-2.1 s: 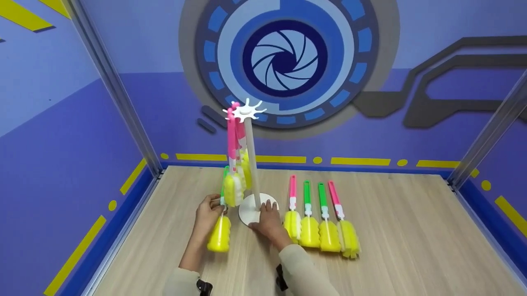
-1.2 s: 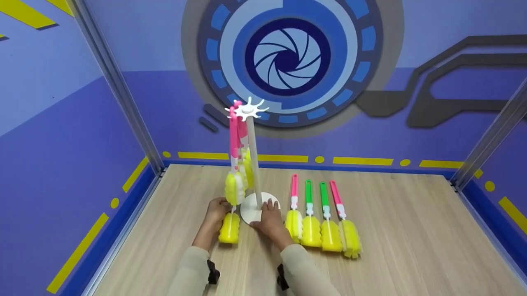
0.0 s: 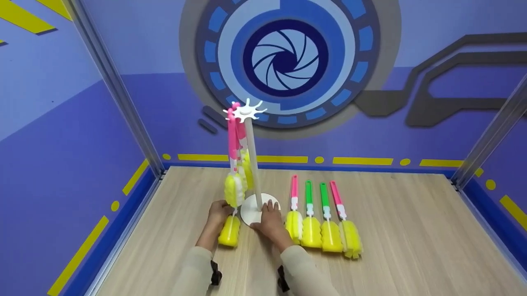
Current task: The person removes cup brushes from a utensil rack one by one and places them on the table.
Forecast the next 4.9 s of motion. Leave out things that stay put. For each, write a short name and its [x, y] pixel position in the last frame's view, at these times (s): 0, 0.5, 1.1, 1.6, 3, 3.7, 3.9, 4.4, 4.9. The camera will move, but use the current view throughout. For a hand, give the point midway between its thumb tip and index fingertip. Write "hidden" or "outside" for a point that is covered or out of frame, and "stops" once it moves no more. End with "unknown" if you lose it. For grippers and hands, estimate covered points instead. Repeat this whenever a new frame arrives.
green-handled yellow sponge brush: [234, 215] [234, 214] [234, 213] [237, 213] [237, 216] [238, 218] [242, 229] stops
left hand: [237, 211] [237, 213] [237, 213] [237, 212] [238, 213] [240, 208] [235, 200] [230, 181] [242, 166]

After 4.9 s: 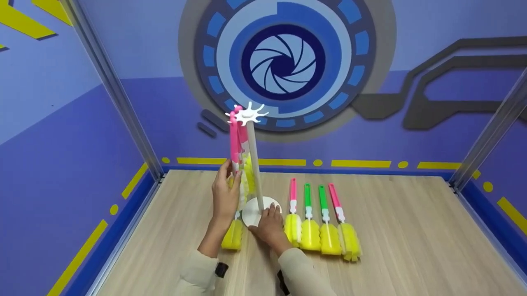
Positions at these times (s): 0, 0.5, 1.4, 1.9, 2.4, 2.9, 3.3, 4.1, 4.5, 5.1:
pink-handled yellow and white sponge brush: [236, 166] [237, 169] [235, 172] [232, 174] [232, 173] [226, 176] [223, 180] [217, 196] [211, 204] [211, 209]
left hand: [240, 169] [242, 171] [240, 175] [238, 176] [236, 176] [231, 178] [227, 182] [221, 198] [215, 205] [213, 210]

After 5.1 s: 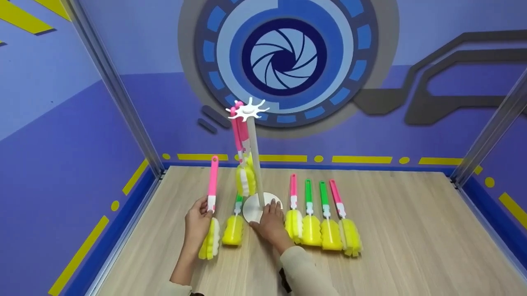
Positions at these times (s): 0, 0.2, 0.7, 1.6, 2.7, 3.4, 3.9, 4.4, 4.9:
pink-handled yellow and white sponge brush: [212, 205] [213, 208] [215, 207] [220, 205] [222, 207] [224, 207] [222, 219] stops
left hand: [213, 206] [215, 207] [218, 207] [223, 203] [225, 204] [226, 202] [233, 176] [240, 163] [245, 157]

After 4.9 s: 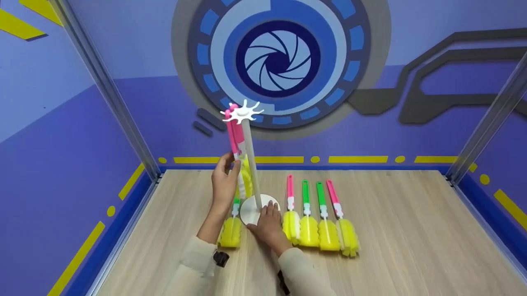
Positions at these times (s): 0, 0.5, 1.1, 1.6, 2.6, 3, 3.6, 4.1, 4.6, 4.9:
pink-handled yellow and white sponge brush: [236, 157] [236, 160] [235, 162] [235, 162] [235, 163] [232, 163] [224, 165] [224, 169] [216, 175] [215, 178]
left hand: [241, 159] [244, 161] [243, 165] [242, 166] [240, 165] [236, 164] [227, 166] [227, 170] [219, 176] [218, 179]

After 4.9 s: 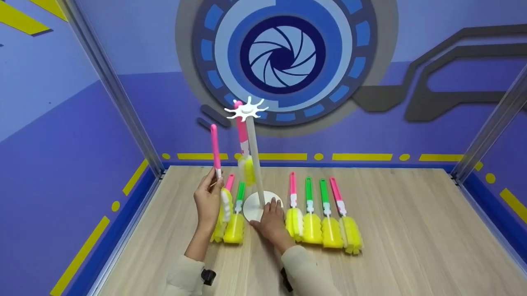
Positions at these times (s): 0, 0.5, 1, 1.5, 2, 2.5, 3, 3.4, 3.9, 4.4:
pink-handled yellow and white sponge brush: [218, 174] [214, 181] [206, 185] [201, 191] [202, 197] [203, 199] [206, 202] [209, 203] stops
left hand: [221, 176] [217, 182] [209, 185] [206, 191] [208, 197] [208, 198] [211, 202] [213, 203] stops

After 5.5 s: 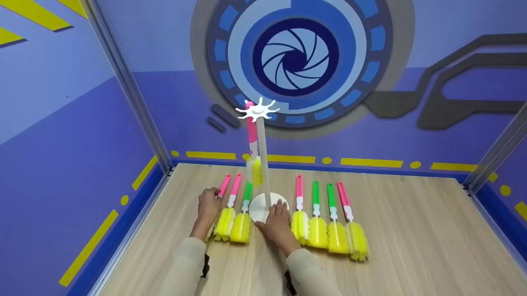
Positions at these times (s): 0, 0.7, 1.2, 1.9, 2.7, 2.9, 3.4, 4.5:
left hand: [225, 196] [241, 172] [256, 159] [257, 153] [261, 155] [261, 157] [260, 158] [255, 164]

